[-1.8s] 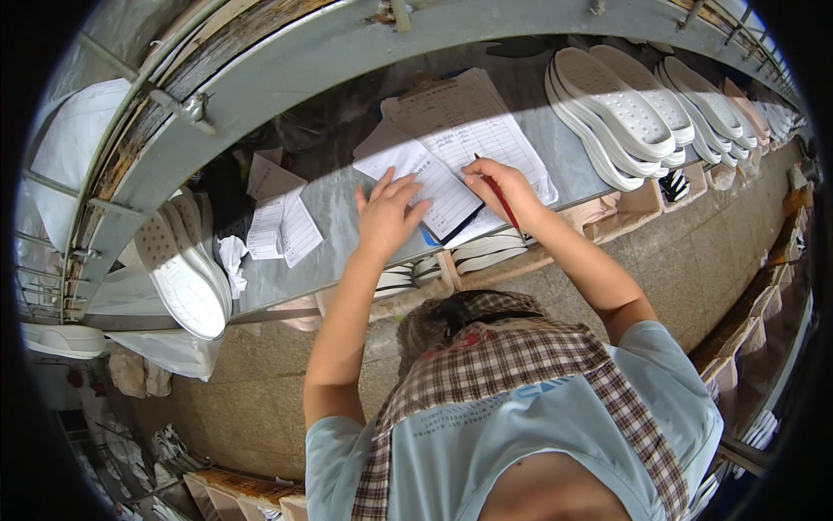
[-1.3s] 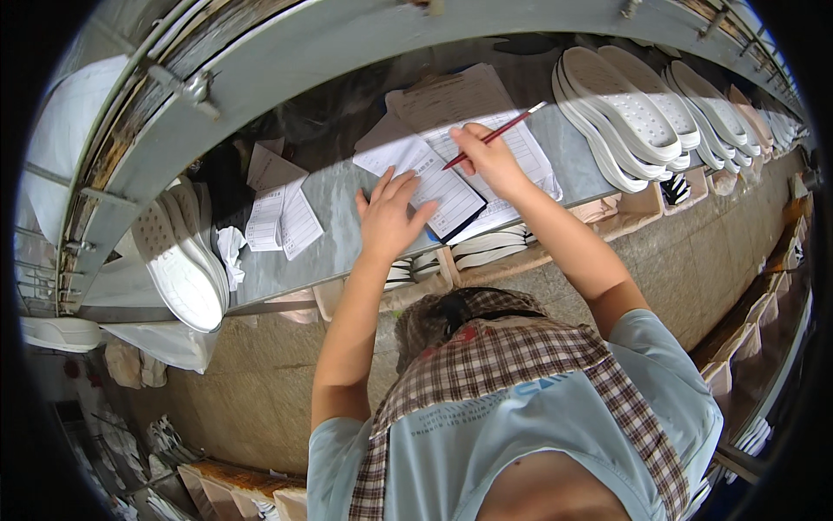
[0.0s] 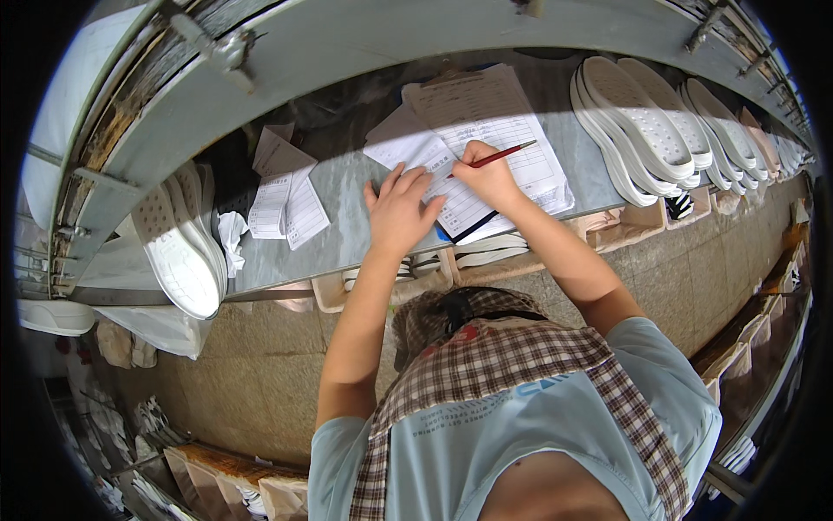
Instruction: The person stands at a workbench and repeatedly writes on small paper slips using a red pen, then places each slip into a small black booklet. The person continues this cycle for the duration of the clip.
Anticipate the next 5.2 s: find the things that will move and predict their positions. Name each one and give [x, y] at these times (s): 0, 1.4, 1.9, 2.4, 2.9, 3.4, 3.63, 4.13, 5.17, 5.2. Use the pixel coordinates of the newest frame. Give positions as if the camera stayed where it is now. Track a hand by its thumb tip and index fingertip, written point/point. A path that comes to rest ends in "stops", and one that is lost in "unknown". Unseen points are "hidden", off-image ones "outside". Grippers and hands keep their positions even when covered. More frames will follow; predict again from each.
red pen: [493, 158] [498, 165] [500, 161] [503, 160] [505, 157] [510, 157] [508, 163] [509, 160] [507, 172] [507, 173]
right hand: [453, 167]/[467, 170] [458, 175]/[472, 179] [463, 171]/[476, 175] [465, 169]/[478, 175] [466, 171]/[481, 175] [467, 170]/[482, 173] [466, 170]/[481, 173] [470, 169]/[484, 174] [464, 181]/[482, 186] [465, 181]/[482, 186]

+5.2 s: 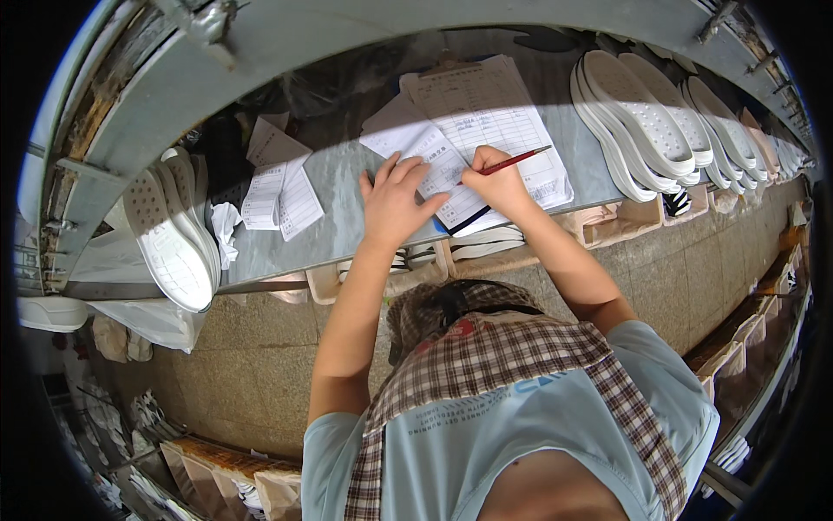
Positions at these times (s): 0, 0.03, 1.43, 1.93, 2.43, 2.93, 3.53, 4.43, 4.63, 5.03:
red pen: [505, 164] [505, 164] [519, 181] [522, 182] [543, 175] [521, 210] [538, 174] [592, 202] [604, 216] [618, 229]
dark blue carbon paper sheet: [470, 220] [470, 220] [470, 220] [470, 220] [470, 220] [471, 216] [446, 148] [511, 152] [524, 166] [541, 177]
right hand: [461, 172]/[479, 177] [461, 172]/[479, 177] [478, 192]/[494, 195] [480, 190]/[496, 194] [500, 168]/[509, 175] [493, 207]/[490, 193] [492, 147]/[489, 146] [556, 169]/[554, 168] [568, 184]/[568, 181] [582, 197]/[582, 193]

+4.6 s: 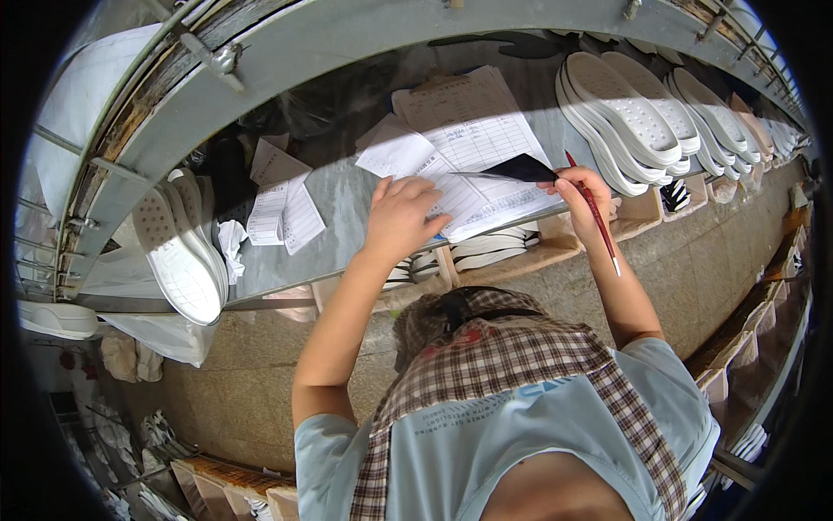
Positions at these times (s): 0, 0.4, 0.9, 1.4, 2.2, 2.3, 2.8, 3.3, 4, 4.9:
red pen: [595, 212] [610, 223] [605, 219] [515, 199] [479, 151] [477, 155] [481, 150] [482, 151] [486, 161] [488, 157]
dark blue carbon paper sheet: [513, 171] [531, 180] [510, 177] [434, 188] [469, 222] stops
pad of small white paper slips: [444, 191] [450, 191] [445, 194] [413, 157] [441, 189] stops
left hand: [440, 218]/[436, 198] [427, 203]/[426, 204] [419, 186]/[419, 184] [403, 176]/[408, 166] [437, 203]/[420, 181] stops
right hand: [556, 184]/[556, 181] [572, 195]/[572, 192] [563, 194]/[562, 190] [478, 197]/[475, 188] [438, 168]/[455, 170] [439, 170]/[456, 170] [443, 168]/[458, 169] [444, 167]/[458, 169] [444, 174]/[463, 178] [451, 173]/[466, 175]

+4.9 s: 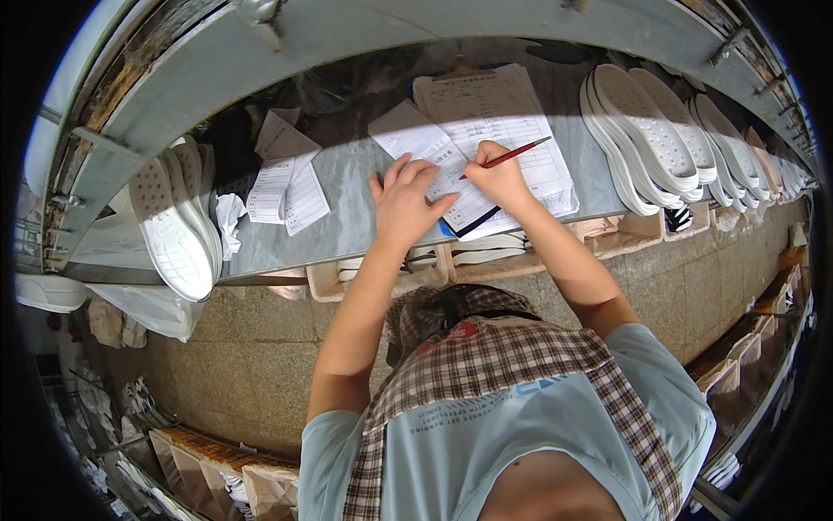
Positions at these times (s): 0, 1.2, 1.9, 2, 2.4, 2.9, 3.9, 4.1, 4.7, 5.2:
red pen: [505, 156] [510, 158] [513, 164] [513, 165] [533, 160] [523, 176] [534, 187] [538, 184] [526, 222] [528, 205]
dark blue carbon paper sheet: [478, 221] [478, 221] [478, 221] [478, 221] [478, 221] [478, 221] [478, 221] [478, 221] [481, 218] [457, 172]
left hand: [453, 199]/[434, 172] [452, 199]/[434, 173] [457, 204]/[434, 172] [457, 204]/[434, 172] [456, 205]/[434, 173] [453, 203]/[434, 173] [455, 204]/[434, 173] [455, 203]/[434, 172] [430, 188]/[428, 174] [442, 220]/[438, 207]
right hand: [466, 169]/[480, 172] [470, 166]/[485, 170] [469, 176]/[484, 179] [469, 175]/[485, 179] [489, 164]/[503, 172] [480, 187]/[496, 190] [493, 190]/[508, 197] [497, 187]/[510, 193] [502, 217]/[496, 196] [493, 179]/[495, 178]

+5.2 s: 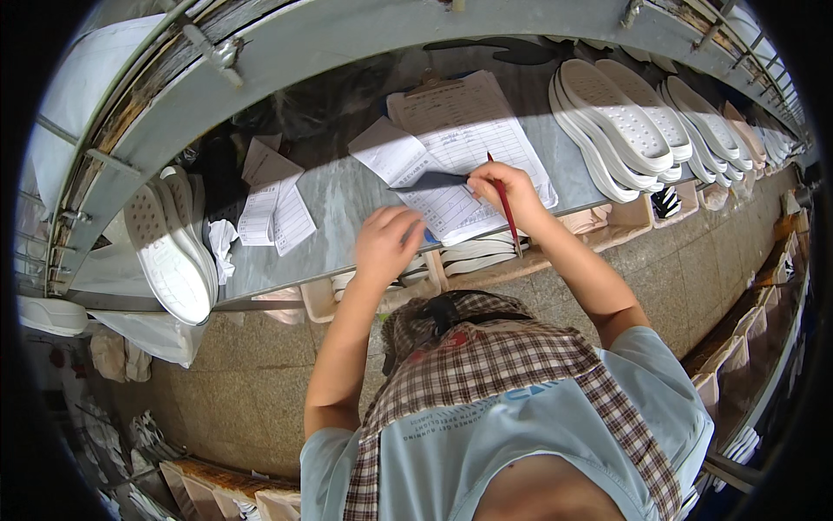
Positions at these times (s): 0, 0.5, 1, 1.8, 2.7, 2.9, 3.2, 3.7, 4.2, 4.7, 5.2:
red pen: [506, 206] [576, 196] [584, 202] [595, 238] [591, 236] [586, 234] [532, 222] [525, 196] [471, 159] [475, 158] [477, 155]
dark blue carbon paper sheet: [433, 181] [489, 132] [503, 145] [514, 183] [502, 188] [496, 191] [454, 203] [459, 224] stops
pad of small white paper slips: [436, 202] [436, 192] [427, 186] [439, 192] [434, 192] [435, 195] [415, 173] [433, 192] stops
left hand: [423, 228]/[418, 216] [422, 211]/[416, 209] [381, 176]/[385, 182] [417, 209]/[415, 211] [412, 202]/[411, 203] [409, 197]/[410, 194] [396, 175]/[396, 173] [419, 201]/[411, 184] [433, 205]/[413, 181] stops
right hand: [469, 184]/[471, 183] [540, 146]/[536, 146] [554, 161]/[549, 162] [562, 203]/[562, 200] [555, 207]/[555, 203] [548, 210]/[549, 205] [496, 214]/[499, 206] [483, 171]/[480, 156] [433, 173]/[448, 174] [437, 171]/[450, 173] [440, 167]/[453, 170]

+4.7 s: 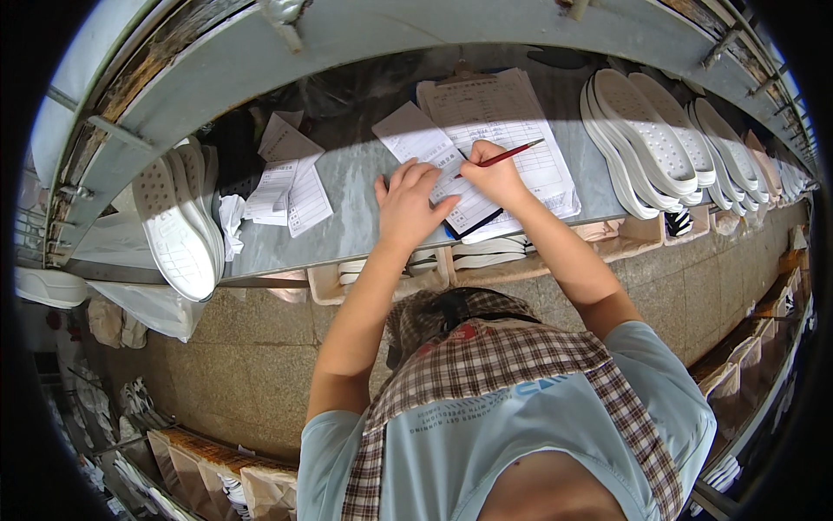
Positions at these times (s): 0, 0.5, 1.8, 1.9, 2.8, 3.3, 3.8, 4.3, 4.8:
red pen: [501, 156] [503, 154] [507, 165] [508, 163] [512, 160] [511, 163] [515, 168] [515, 171] [522, 182]
right hand: [462, 165]/[475, 169] [465, 162]/[478, 167] [468, 172]/[481, 176] [468, 172]/[482, 176] [472, 169]/[487, 174] [474, 171]/[488, 175] [473, 180]/[488, 181] [475, 180]/[489, 184] [483, 189]/[498, 193]

